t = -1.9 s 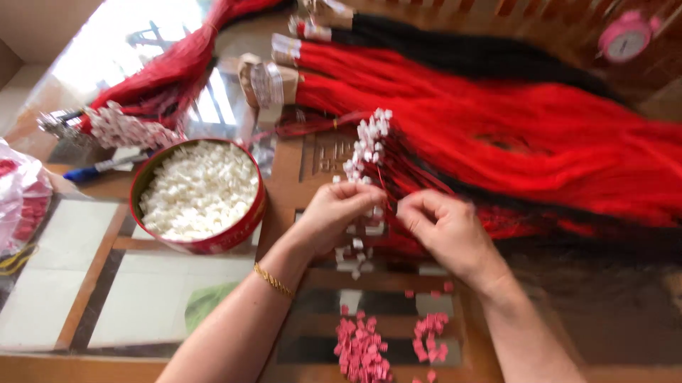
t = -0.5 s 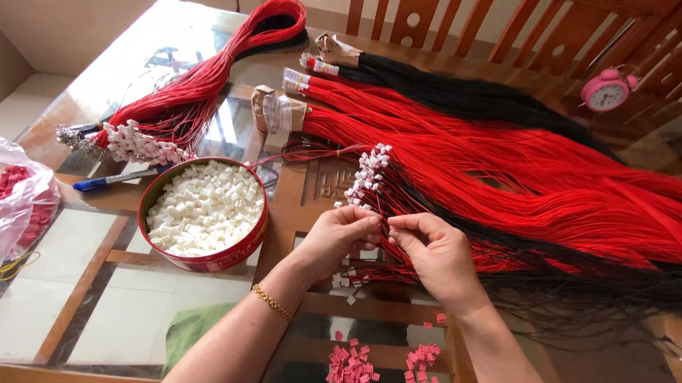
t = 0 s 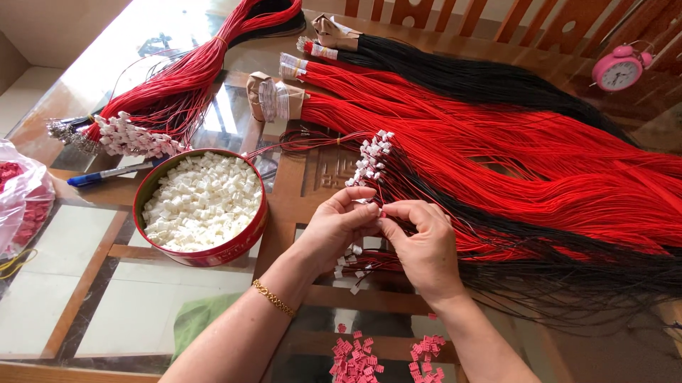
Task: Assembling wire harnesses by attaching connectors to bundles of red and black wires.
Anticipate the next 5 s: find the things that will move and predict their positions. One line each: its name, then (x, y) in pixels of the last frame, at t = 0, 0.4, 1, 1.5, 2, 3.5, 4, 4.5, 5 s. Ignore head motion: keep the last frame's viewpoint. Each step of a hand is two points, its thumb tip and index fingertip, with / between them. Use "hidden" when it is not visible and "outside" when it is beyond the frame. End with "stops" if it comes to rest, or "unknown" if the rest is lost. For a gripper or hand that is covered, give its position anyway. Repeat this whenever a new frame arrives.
left hand: (374, 208)/(371, 193) (375, 208)/(373, 195) (383, 220)/(382, 198) (374, 202)/(372, 198) (362, 190)/(381, 198) (374, 211)/(376, 204) stops
right hand: (378, 221)/(382, 214) (377, 222)/(382, 217) (377, 230)/(382, 223) (368, 261)/(370, 248) (404, 230)/(400, 232) (386, 228)/(385, 210) (377, 223)/(378, 214) (375, 224)/(377, 218) (380, 230)/(382, 220)

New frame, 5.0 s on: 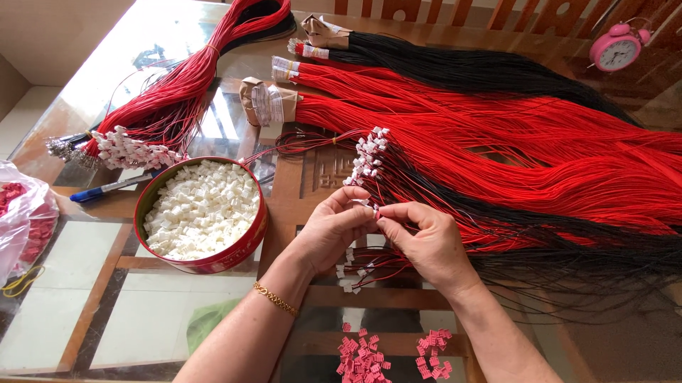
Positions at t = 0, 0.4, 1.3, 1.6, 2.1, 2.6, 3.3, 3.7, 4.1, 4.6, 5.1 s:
small pink connector clip: (449, 304) (449, 304) (449, 304) (449, 304) (449, 304) (453, 301) (453, 294) (453, 293) (444, 295) (440, 288) (418, 262)
red and black wire with white connector: (371, 209) (373, 209) (377, 205) (376, 203) (389, 207) (383, 199) (384, 199) (388, 209) (385, 209) (388, 213) (381, 208)
left hand: (373, 212)/(367, 194) (376, 212)/(369, 195) (372, 202)/(367, 191) (365, 199)/(367, 188) (377, 210)/(381, 202) (376, 204)/(379, 198) (379, 207)/(382, 197) (378, 210)/(387, 201) (377, 208)/(385, 200) (381, 210)/(390, 210) (373, 208)/(381, 206)
right hand: (377, 228)/(379, 218) (374, 225)/(375, 217) (373, 249)/(367, 250) (375, 252)/(384, 250) (403, 231)/(397, 226) (462, 313)/(461, 309) (461, 299)/(460, 299) (459, 301)/(460, 299) (453, 303)/(443, 295) (459, 296)/(441, 287) (427, 264)/(419, 257)

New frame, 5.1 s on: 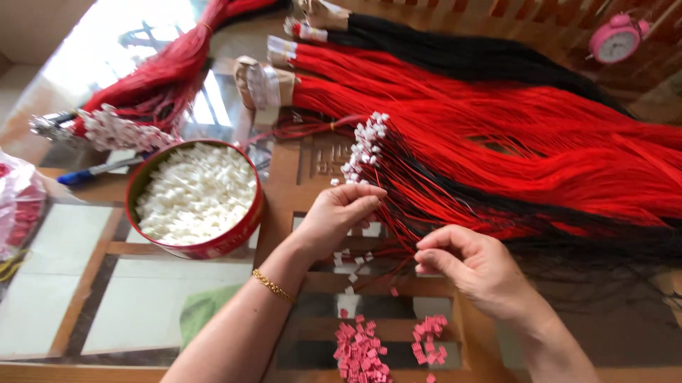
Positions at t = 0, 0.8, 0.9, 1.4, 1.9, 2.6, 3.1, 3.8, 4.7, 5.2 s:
small pink connector clip: (419, 256) (392, 209) (389, 209) (383, 203) (382, 206) (379, 207) (385, 205) (377, 207) (378, 206) hidden
red and black wire with white connector: (382, 200) (376, 201) (379, 202) (377, 201) (378, 200) (375, 202) (381, 203) (373, 202) (374, 202) (376, 213)
left hand: (373, 200)/(382, 198) (370, 201)/(375, 197) (372, 201)/(375, 197) (374, 202)/(369, 188) (376, 206)/(372, 189) (376, 204)/(370, 186) (376, 206)/(378, 198) (373, 204)/(375, 206) (371, 199)/(369, 188) (378, 211)/(375, 193)
right hand: (427, 258)/(419, 251) (397, 212)/(395, 202) (390, 218)/(390, 202) (380, 211)/(384, 203) (375, 214)/(379, 197) (374, 215)/(377, 208) (383, 209)/(388, 203) (381, 216)/(382, 209) (374, 215)/(376, 209) (379, 221)/(378, 215)

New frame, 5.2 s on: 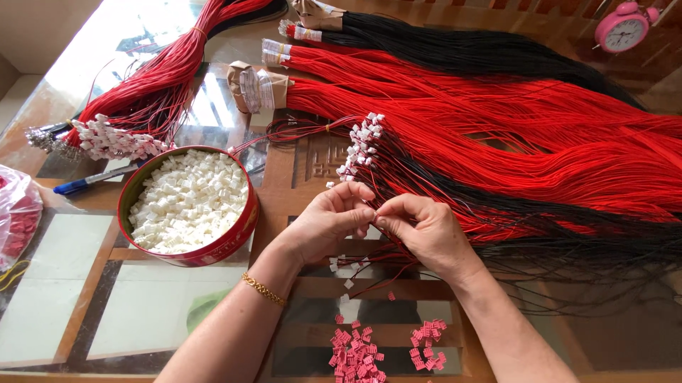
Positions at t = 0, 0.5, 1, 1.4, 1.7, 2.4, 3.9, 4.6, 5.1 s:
small pink connector clip: (391, 296) (391, 296) (391, 296) (391, 296) (388, 267) (381, 209) (376, 209) hidden hidden
red and black wire with white connector: (374, 215) (384, 201) (383, 189) (380, 193) (381, 193) (375, 199) (373, 204) (370, 185) hidden
left hand: (375, 213)/(372, 195) (374, 201)/(374, 192) (368, 197)/(377, 190) (369, 202)/(379, 196) (370, 204)/(380, 198) (365, 201)/(366, 182) (368, 203)/(368, 175) (368, 189)/(366, 175) (350, 265)/(355, 259)
right hand: (377, 224)/(375, 217) (397, 203)/(395, 203) (396, 296)/(398, 291) (380, 299)/(374, 288) (365, 301)/(372, 296) (381, 220)/(379, 201) (377, 217)/(373, 210) (373, 243)/(371, 243) (380, 255)/(383, 255)

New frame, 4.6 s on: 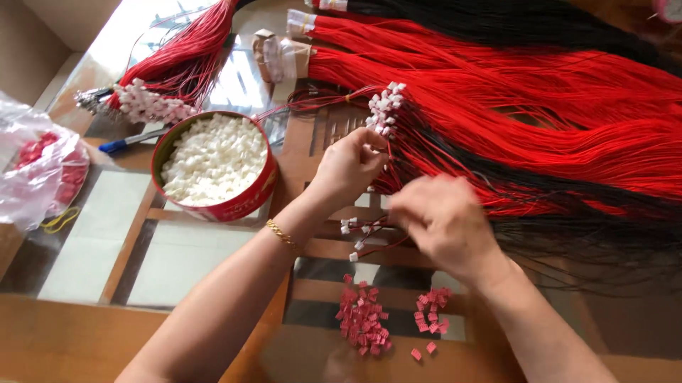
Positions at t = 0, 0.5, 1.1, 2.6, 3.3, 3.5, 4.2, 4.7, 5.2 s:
red and black wire with white connector: hidden (373, 225) (380, 207) (401, 189) (408, 194) (414, 194) (406, 175) hidden hidden
left hand: (385, 161)/(384, 147) (361, 230)/(367, 225) (373, 205)/(373, 191) (390, 172)/(383, 167) (402, 183)/(395, 160) (409, 182)/(401, 157) (403, 178)/(409, 152) (348, 236)/(353, 215) (340, 217)/(340, 213)
right hand: (386, 212)/(384, 211) (394, 225)/(396, 226) (462, 291)/(455, 291) (403, 210)/(407, 199) (404, 208)/(411, 196) (407, 204)/(412, 195) (409, 186)/(405, 183) (433, 188)/(421, 185) (459, 308)/(449, 296)

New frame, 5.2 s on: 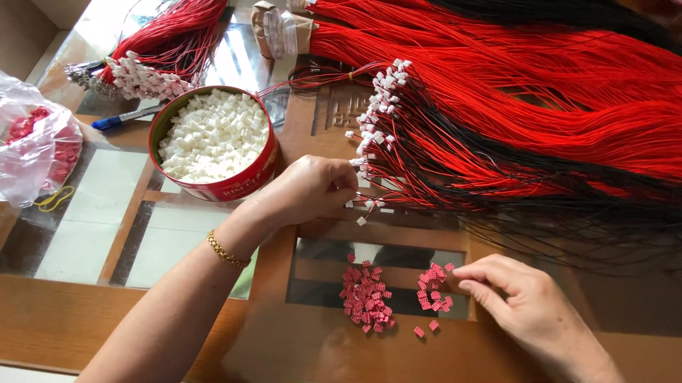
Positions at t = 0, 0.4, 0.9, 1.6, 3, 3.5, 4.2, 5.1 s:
red and black wire with white connector: (360, 189) (372, 191) (373, 191) (382, 189) (390, 179) (389, 158) (395, 162) (402, 156)
left hand: (346, 196)/(346, 193) (358, 198)/(364, 193) (355, 197)/(366, 187) (377, 197)/(386, 192) (377, 185)/(373, 177) (386, 153)/(387, 148) (394, 159)/(386, 139) (405, 161)/(406, 121)
right hand: (467, 290)/(457, 278) (403, 219)/(387, 219) (385, 195)/(391, 192) (451, 278)/(451, 272) (408, 171)/(404, 165) (402, 173)/(408, 157) (393, 173)/(395, 163) (405, 164)/(405, 154)

